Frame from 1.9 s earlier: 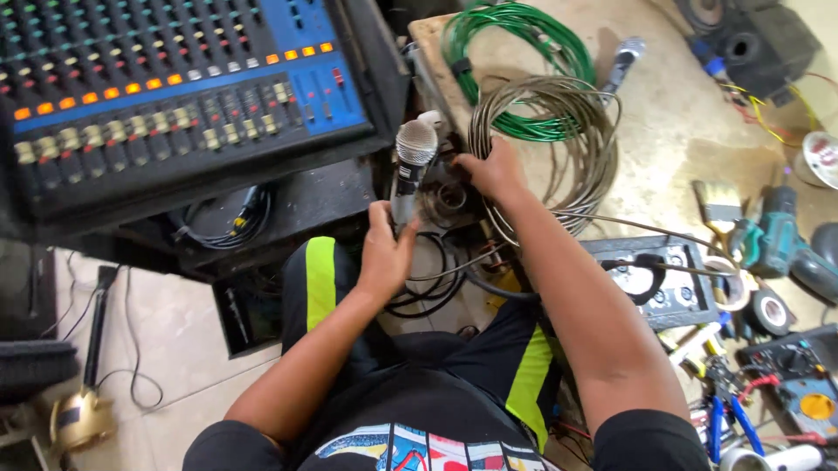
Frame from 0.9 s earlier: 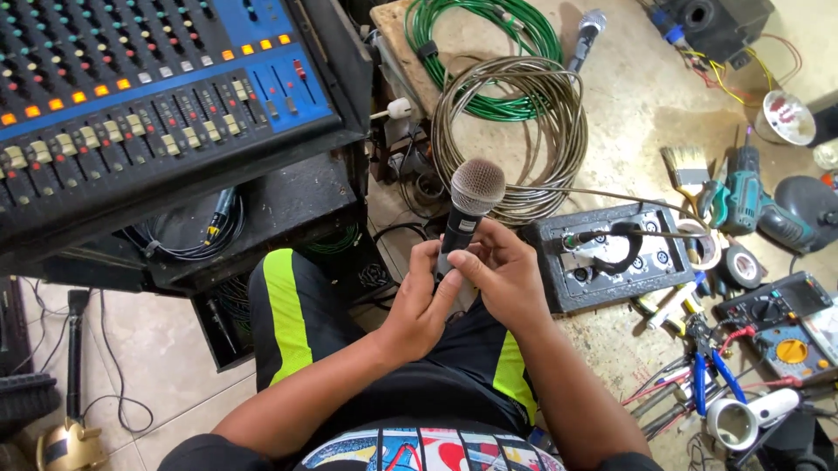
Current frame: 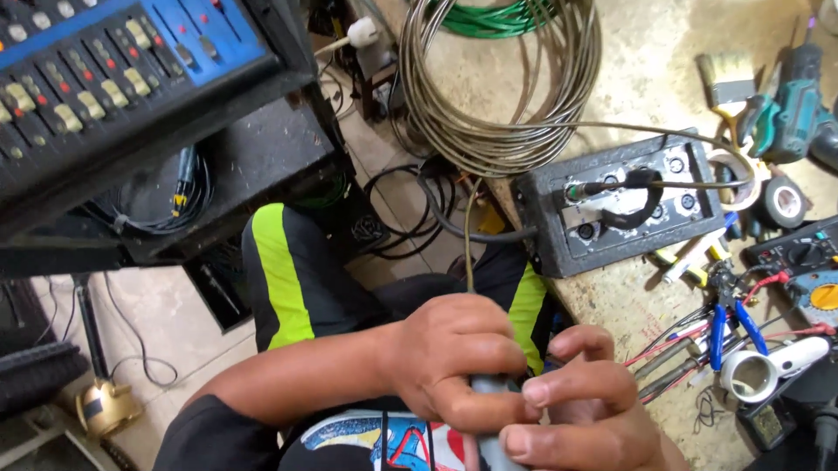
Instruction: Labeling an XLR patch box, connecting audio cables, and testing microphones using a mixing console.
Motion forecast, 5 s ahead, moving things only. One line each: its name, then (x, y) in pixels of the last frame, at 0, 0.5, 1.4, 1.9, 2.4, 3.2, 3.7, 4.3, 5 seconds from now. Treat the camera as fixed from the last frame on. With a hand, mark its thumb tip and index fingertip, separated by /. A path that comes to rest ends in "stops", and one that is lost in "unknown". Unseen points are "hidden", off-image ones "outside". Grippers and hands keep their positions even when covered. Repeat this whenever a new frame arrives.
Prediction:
handheld microphone with silver mesh head: (498, 425) (501, 429) (511, 434) (516, 435) (502, 433) (502, 428) (517, 426) (513, 425) (504, 422)
left hand: (504, 416)/(527, 411) (486, 447)/(528, 410) (488, 454)/(542, 411) (500, 452)/(550, 414) (495, 443)/(529, 404) (534, 388)/(534, 385) (543, 394)/(547, 386) (538, 392)/(546, 387) (526, 393)/(535, 384)
right hand: (522, 436)/(517, 452) (466, 434)/(523, 453) (506, 438)/(538, 452) (514, 441)/(544, 455) (603, 314)/(612, 287) (583, 281)/(585, 280) (643, 291)/(604, 301) (635, 282)/(604, 298) (631, 278)/(602, 297)

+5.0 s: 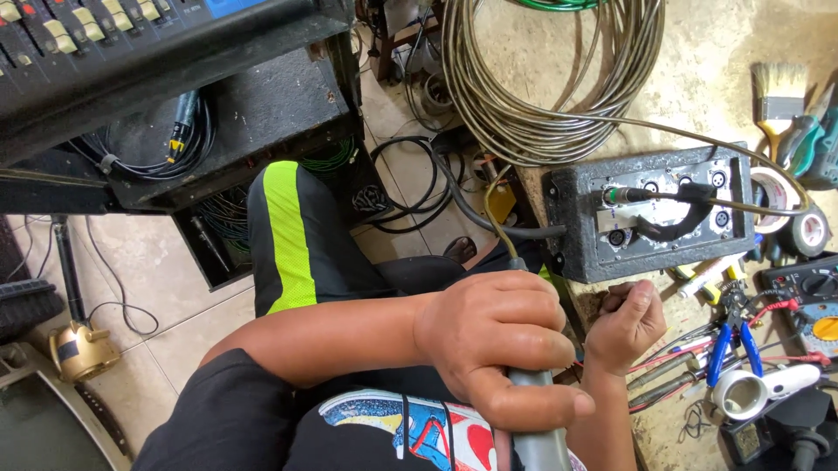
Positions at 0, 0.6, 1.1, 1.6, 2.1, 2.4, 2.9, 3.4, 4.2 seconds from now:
handheld microphone with silver mesh head: (538, 438) (536, 441) (500, 428) (346, 278) (242, 182) (294, 128) outside outside outside
coiled bronze audio cable: (550, 68) (550, 68) (550, 68) (550, 68) (550, 68) (550, 68) (550, 68) (596, 23) (584, 43)
black velcro strap: (697, 194) (697, 194) (697, 194) (701, 186) outside (808, 108) (674, 11) outside outside
left hand: (561, 409)/(578, 404) (570, 404)/(574, 405) (532, 385)/(543, 375) (392, 273)/(412, 218) (269, 216)/(321, 164) (310, 163)/(340, 126) (420, 71)/(429, 53) outside outside
right hand: (649, 287)/(614, 301) (661, 270)/(661, 257) (613, 199)/(631, 189) (602, 197)/(622, 192) (804, 131)/(755, 167) outside outside (464, 94)/(457, 62) (479, 143)/(496, 100)

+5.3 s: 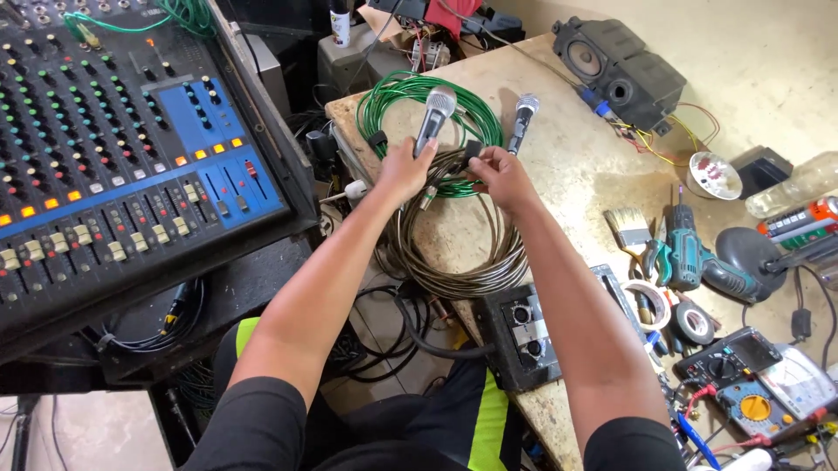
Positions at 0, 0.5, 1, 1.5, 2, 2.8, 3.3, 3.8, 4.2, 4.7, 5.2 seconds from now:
handheld microphone with silver mesh head: (432, 122) (465, 135) (449, 140) (449, 140) (449, 140) (449, 140) (449, 140) (449, 140) (449, 140) (448, 150) (458, 148)
coiled bronze audio cable: (461, 225) (457, 222) (461, 224) (464, 216) (464, 212) (453, 217) (457, 221) (453, 223) (461, 222) (471, 225) (478, 227)
black velcro strap: (471, 154) (469, 156) (441, 133) (429, 147) (387, 167) (393, 165) (393, 175) (400, 181) (391, 169) (429, 178) (437, 174)
left hand: (437, 143)/(420, 149) (463, 158)/(442, 152) (447, 178)/(435, 161) (425, 207)/(419, 171) (420, 215)/(395, 201) (422, 216)/(395, 193) (415, 213)/(390, 184) (413, 206)/(396, 180) (417, 204)/(408, 179) (430, 206)/(415, 186) (435, 204)/(416, 177)
right hand: (473, 159)/(478, 158) (472, 166)/(474, 165) (438, 134)/(438, 130) (433, 151)/(431, 148) (396, 170)/(395, 166) (402, 161)/(401, 159) (395, 168)/(398, 163) (394, 175)/(379, 157) (385, 159)/(383, 145) (434, 214)/(439, 192) (441, 196)/(446, 193)

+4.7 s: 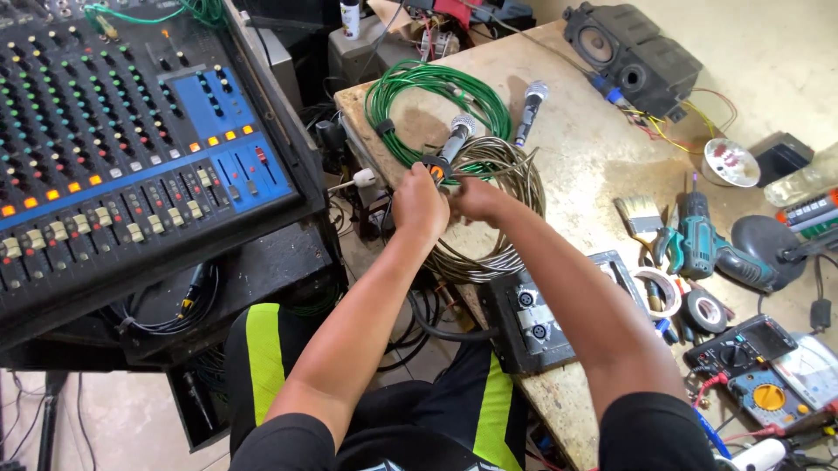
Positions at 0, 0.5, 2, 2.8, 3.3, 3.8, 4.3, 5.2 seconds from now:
handheld microphone with silver mesh head: (456, 139) (466, 136) (466, 136) (463, 142) (517, 22) (532, 110) (540, 156) hidden
coiled bronze audio cable: (478, 212) (482, 212) (473, 216) (477, 212) (485, 140) outside (468, 116) (428, 172)
black velcro strap: (436, 166) (443, 161) (428, 188) (439, 171) (481, 55) (496, 123) (507, 169) hidden
left hand: (438, 195)/(423, 175) (443, 192)/(423, 165) (424, 212)/(412, 188) (438, 186)/(434, 155) (470, 74)/(477, 29) (506, 16)/outside (494, 177)/(516, 175) (227, 392)/(222, 391)
right hand: (442, 203)/(447, 181) (449, 185)/(454, 182) (427, 189)/(429, 184) (509, 213)/(547, 181) (517, 163)/(538, 148) (567, 132)/(562, 140) (549, 128)/(541, 146) unknown

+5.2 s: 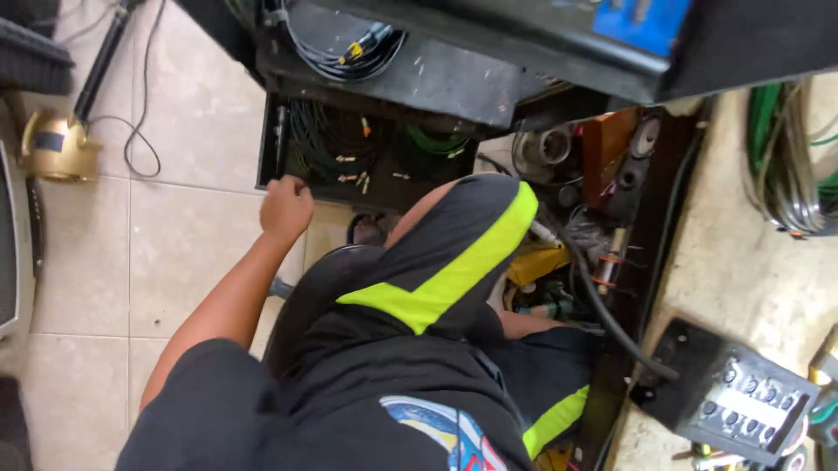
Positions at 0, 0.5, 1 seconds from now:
left hand: (312, 191)/(306, 185) (355, 175)/(354, 173) (357, 194)/(354, 179)

